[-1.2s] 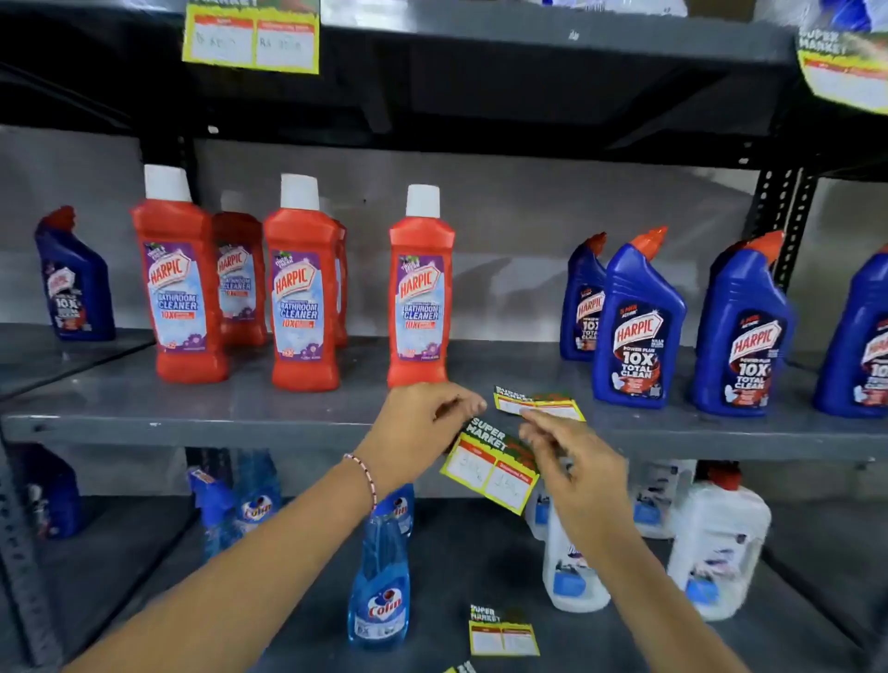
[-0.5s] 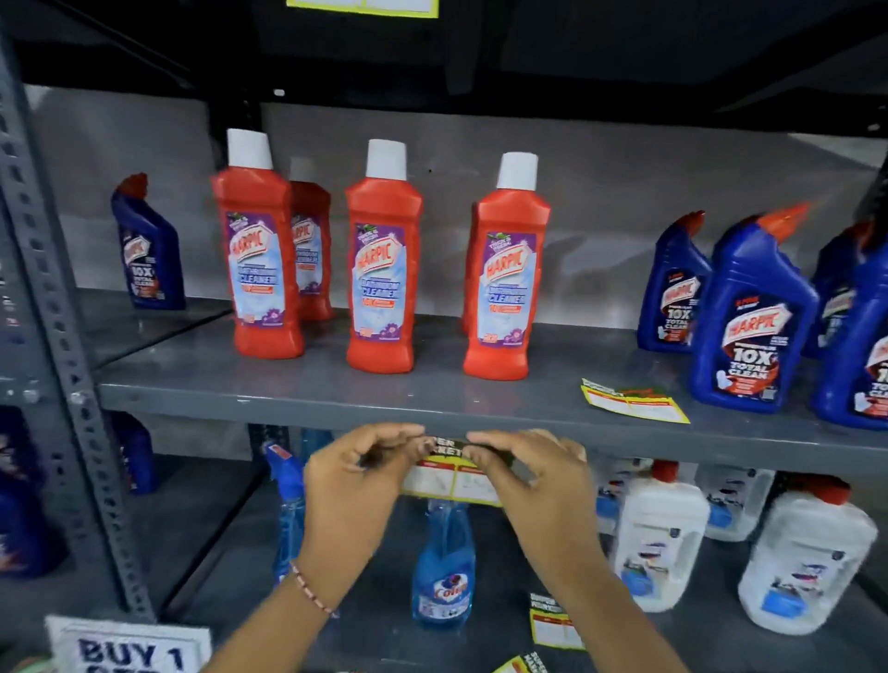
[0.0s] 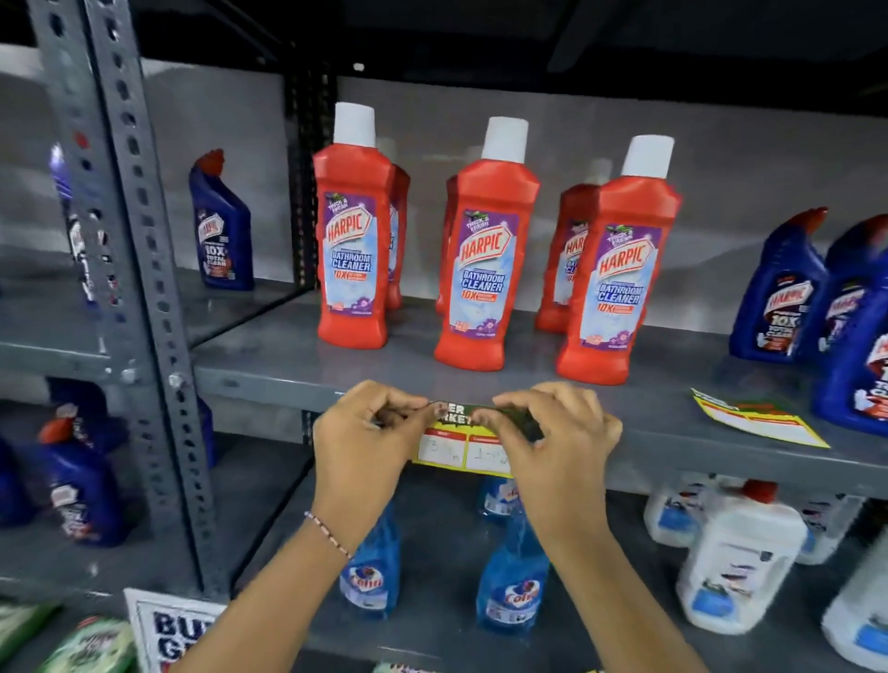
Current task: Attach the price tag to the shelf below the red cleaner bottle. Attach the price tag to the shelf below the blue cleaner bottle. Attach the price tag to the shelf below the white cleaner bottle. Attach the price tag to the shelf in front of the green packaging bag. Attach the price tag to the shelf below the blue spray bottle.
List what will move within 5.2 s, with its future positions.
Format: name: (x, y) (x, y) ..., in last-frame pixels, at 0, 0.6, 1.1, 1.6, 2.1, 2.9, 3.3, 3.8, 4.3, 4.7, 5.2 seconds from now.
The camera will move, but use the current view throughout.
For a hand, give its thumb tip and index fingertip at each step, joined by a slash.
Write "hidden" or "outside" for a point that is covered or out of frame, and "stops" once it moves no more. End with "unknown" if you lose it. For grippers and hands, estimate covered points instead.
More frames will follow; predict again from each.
yellow supermarket price tag: (759, 419) (728, 411) (796, 426) outside outside stops
yellow supermarket price tag: (624, 638) (624, 638) (624, 638) (624, 638) (624, 638) (632, 639) (648, 645) outside outside outside outside
left hand: (435, 408)/(424, 410) (657, 399)/(656, 384) (820, 405)/(815, 388) outside outside (642, 621)/(629, 592) (652, 621)/(660, 622) outside outside outside outside
right hand: (479, 413)/(494, 406) (753, 411)/(745, 393) (876, 425)/outside outside outside (702, 652)/(693, 630) (701, 661)/(682, 618) outside outside outside outside

